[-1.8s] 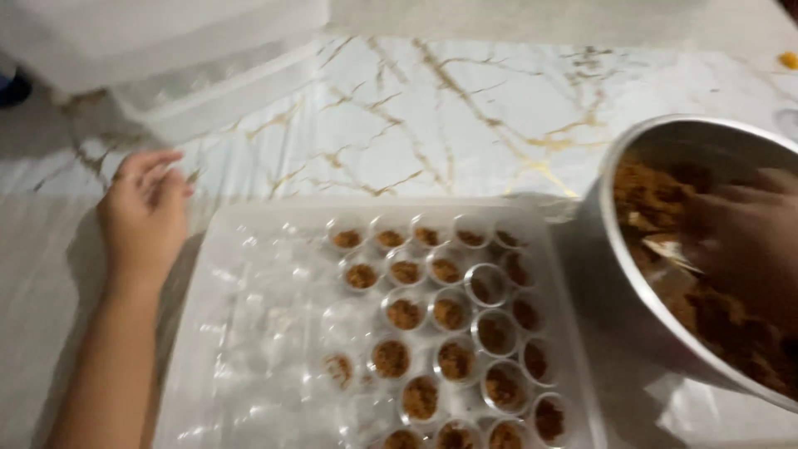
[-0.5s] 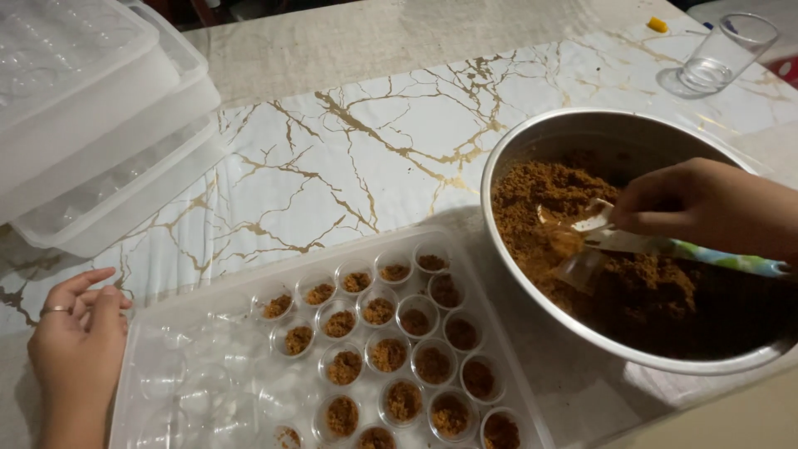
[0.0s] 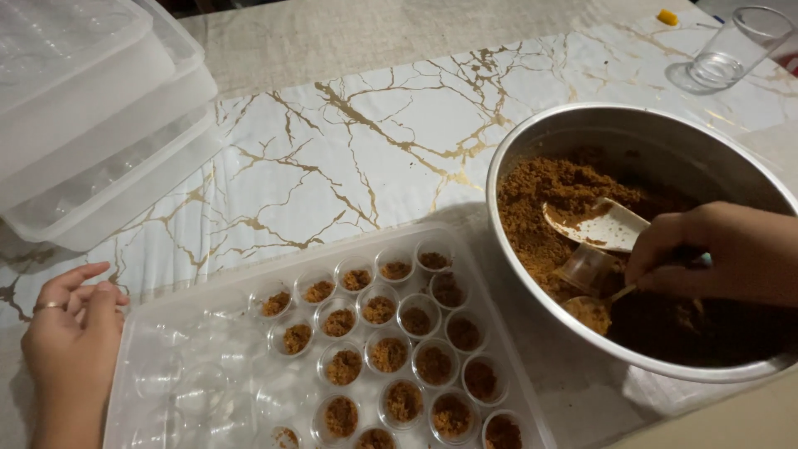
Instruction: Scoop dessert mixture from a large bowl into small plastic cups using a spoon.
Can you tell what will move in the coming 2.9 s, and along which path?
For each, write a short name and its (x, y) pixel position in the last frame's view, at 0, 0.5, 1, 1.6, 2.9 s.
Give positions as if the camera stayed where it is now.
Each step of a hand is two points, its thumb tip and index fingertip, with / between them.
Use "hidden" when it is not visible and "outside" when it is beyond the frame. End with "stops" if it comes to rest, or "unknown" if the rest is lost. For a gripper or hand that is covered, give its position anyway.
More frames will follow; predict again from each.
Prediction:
small metal spoon: (601, 307) (614, 263) (458, 261) (303, 345) (588, 194)
left hand: (109, 288)/(103, 270) (109, 285)/(102, 276) (78, 268)/(58, 251) (75, 270)/(27, 246) (117, 275)/(95, 256)
right hand: (643, 286)/(635, 277) (674, 248)/(670, 241) (521, 227)/(515, 219) (329, 340)/(320, 321) (657, 209)/(652, 184)

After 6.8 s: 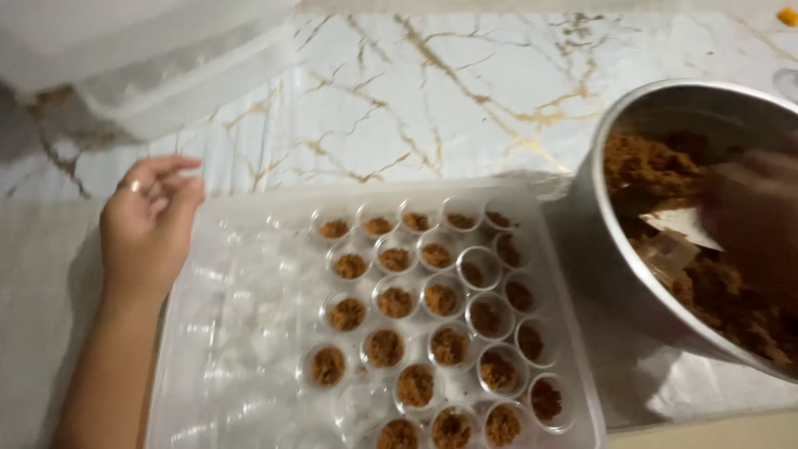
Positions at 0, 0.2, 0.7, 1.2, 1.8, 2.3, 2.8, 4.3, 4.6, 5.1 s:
small metal spoon: hidden hidden (654, 217) (659, 223) (653, 260) (563, 290) (468, 322) hidden hidden hidden
left hand: (200, 186)/(195, 166) (198, 186)/(196, 167) (196, 182)/(196, 166) (195, 183)/(197, 169) (195, 183)/(197, 169) (202, 176)/(201, 158) (199, 163)/(200, 151) (204, 185)/(170, 149) (188, 195)/(150, 162) (174, 194)/(154, 174)
right hand: (708, 239)/(711, 211) (660, 240)/(664, 222) (701, 226)/(698, 222) (723, 234)/(718, 233) (710, 276)/(707, 269) unknown

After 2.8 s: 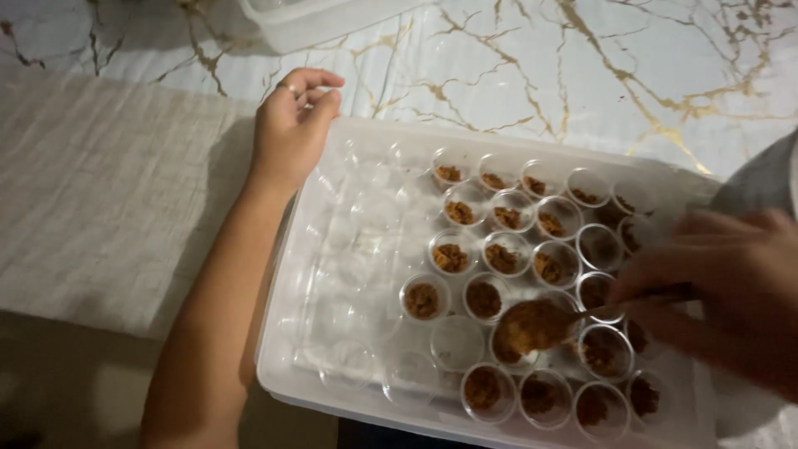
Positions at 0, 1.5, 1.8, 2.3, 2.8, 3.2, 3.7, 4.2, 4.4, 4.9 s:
small metal spoon: (561, 321) hidden hidden hidden outside outside outside outside outside (673, 366)
left hand: (336, 97)/(339, 86) (335, 120)/(315, 78) (312, 127)/(287, 88) (297, 124)/(283, 101) (304, 125)/(295, 101) (304, 122)/(293, 101) (306, 120)/(299, 98) (308, 120)/(300, 95) (308, 119)/(302, 95) (304, 124)/(296, 96)

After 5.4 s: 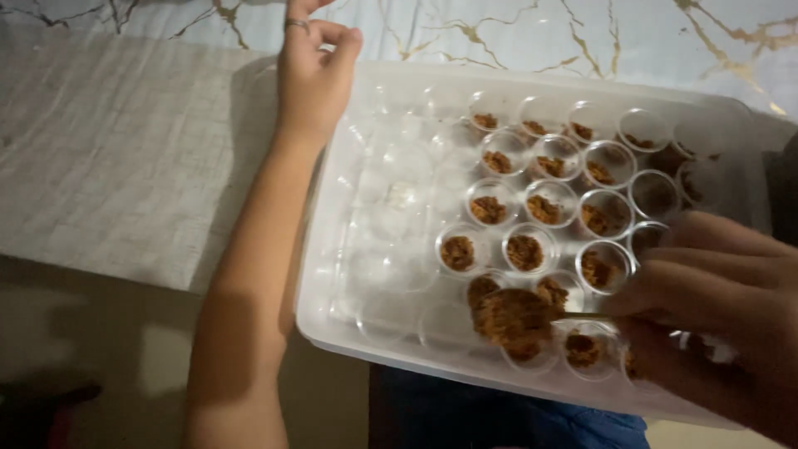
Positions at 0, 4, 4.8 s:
small metal spoon: (542, 317) outside outside
clear plastic tray of cups: (530, 237) (497, 212) (491, 197)
left hand: (355, 35)/outside (305, 59)/(319, 53) (288, 88)/(295, 77)
right hand: (631, 338)/(624, 313) outside outside

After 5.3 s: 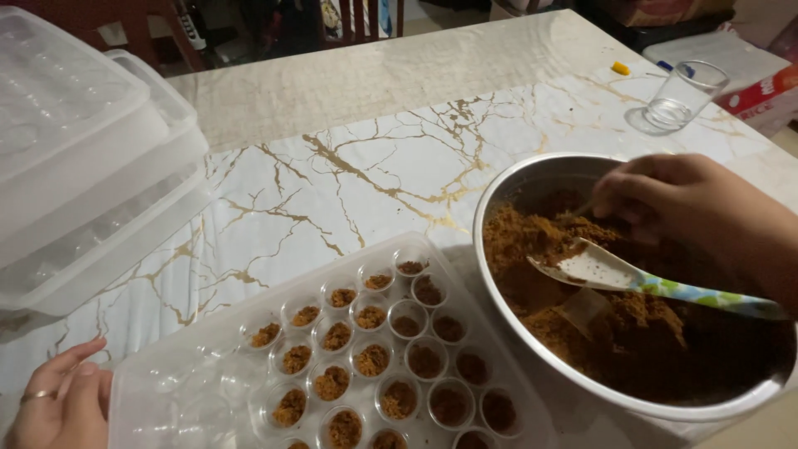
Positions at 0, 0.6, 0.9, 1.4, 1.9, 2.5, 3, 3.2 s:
small metal spoon: (576, 213) (613, 344) (622, 337) (555, 274) (580, 275) (602, 310) (563, 292) (593, 294)
right hand: (615, 184)/(606, 200) (689, 271)/(673, 289) (686, 276)/(677, 294) (594, 234)/(586, 248) (645, 225)/(626, 248) (668, 251)/(651, 276) (605, 241)/(596, 266) (657, 242)/(643, 263)

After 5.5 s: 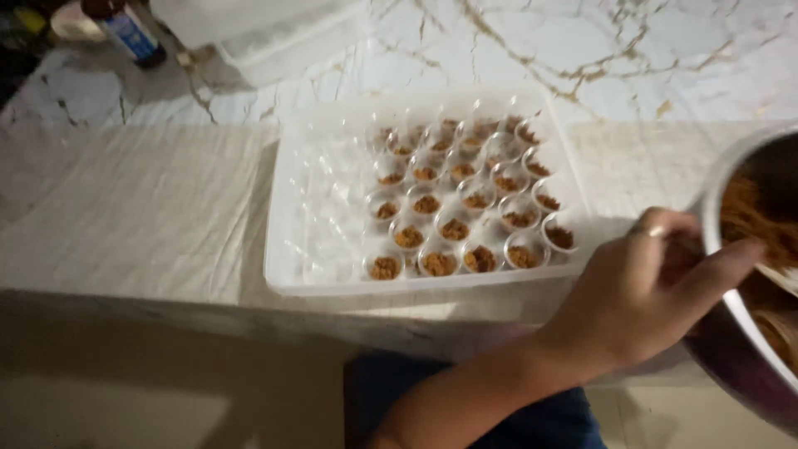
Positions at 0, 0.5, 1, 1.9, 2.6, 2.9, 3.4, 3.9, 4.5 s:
large steel mixing bowl: (754, 274) (721, 448) outside outside outside outside outside stops
white rice paddle with patterned handle: hidden outside outside outside (465, 448) stops
left hand: (729, 276)/(687, 259) outside outside outside (359, 444)/outside (373, 430)/(385, 442) (395, 415)/(400, 441) (398, 415)/(400, 444) (395, 414)/(393, 448)

